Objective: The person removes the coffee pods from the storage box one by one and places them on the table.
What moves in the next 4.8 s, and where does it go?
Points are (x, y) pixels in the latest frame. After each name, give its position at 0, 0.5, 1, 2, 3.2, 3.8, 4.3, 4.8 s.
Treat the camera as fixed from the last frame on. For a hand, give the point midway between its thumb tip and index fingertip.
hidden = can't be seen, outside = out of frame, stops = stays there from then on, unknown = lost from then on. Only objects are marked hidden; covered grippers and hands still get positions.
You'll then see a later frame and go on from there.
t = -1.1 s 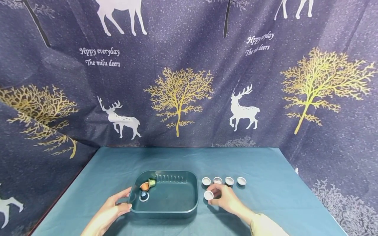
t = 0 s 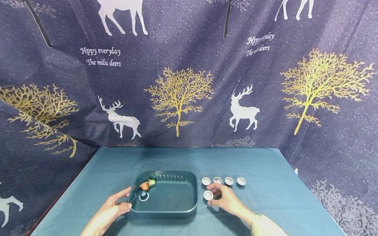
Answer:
right hand: (206, 197) (208, 194) (207, 183) (183, 164) (151, 176) (147, 184) (152, 189) (152, 190)

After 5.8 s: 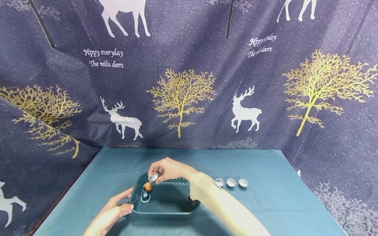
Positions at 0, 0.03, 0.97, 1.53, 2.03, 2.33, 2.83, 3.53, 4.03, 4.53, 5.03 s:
green coffee pod: (154, 177) (154, 177) (172, 175) (193, 180) (208, 185) (214, 188) (221, 193) (222, 197) stops
right hand: (151, 181) (151, 181) (168, 179) (190, 182) (205, 188) (212, 191) (219, 197) (221, 201) (221, 201) (221, 201) (220, 196)

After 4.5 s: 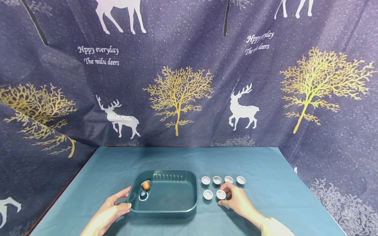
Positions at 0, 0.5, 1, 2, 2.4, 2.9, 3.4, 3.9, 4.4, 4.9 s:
right hand: (219, 199) (218, 194) (218, 188) (195, 170) (183, 170) (167, 165) (151, 169) (144, 180) (142, 186) (143, 190)

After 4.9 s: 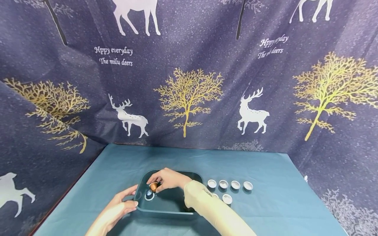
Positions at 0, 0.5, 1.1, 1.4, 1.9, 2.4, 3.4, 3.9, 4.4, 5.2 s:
orange coffee pod: (154, 187) (153, 187) (158, 175) (160, 175) (163, 171) (166, 167) (179, 165) (192, 170) (211, 177) (237, 191)
right hand: (150, 190) (150, 190) (155, 180) (157, 179) (159, 175) (163, 169) (175, 168) (189, 171) (209, 179) (234, 191)

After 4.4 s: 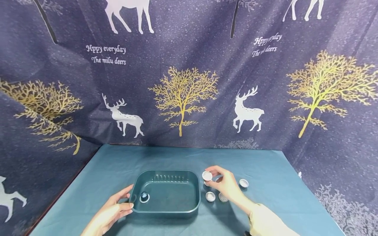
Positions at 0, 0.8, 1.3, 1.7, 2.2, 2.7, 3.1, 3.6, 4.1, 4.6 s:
orange coffee pod: (207, 176) (233, 189) (237, 195) (237, 198) stops
right hand: (205, 178) (230, 189) (235, 197) (234, 199) (233, 200) (233, 199) (234, 197) (236, 193) (234, 182) (227, 171)

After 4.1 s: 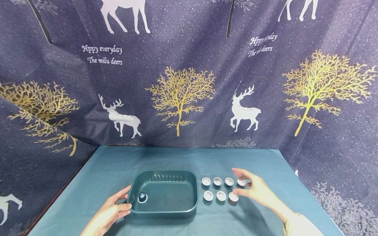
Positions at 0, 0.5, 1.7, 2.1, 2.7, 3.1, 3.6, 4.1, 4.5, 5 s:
blue coffee pod: (142, 197) (142, 197) (142, 197) (142, 197) (142, 197) (142, 197) (142, 197) (143, 197) (144, 188) (144, 178)
right hand: (232, 180) (225, 171) (175, 162) (155, 171) (144, 180) (140, 189) (140, 199) (141, 199) (142, 190) (143, 181)

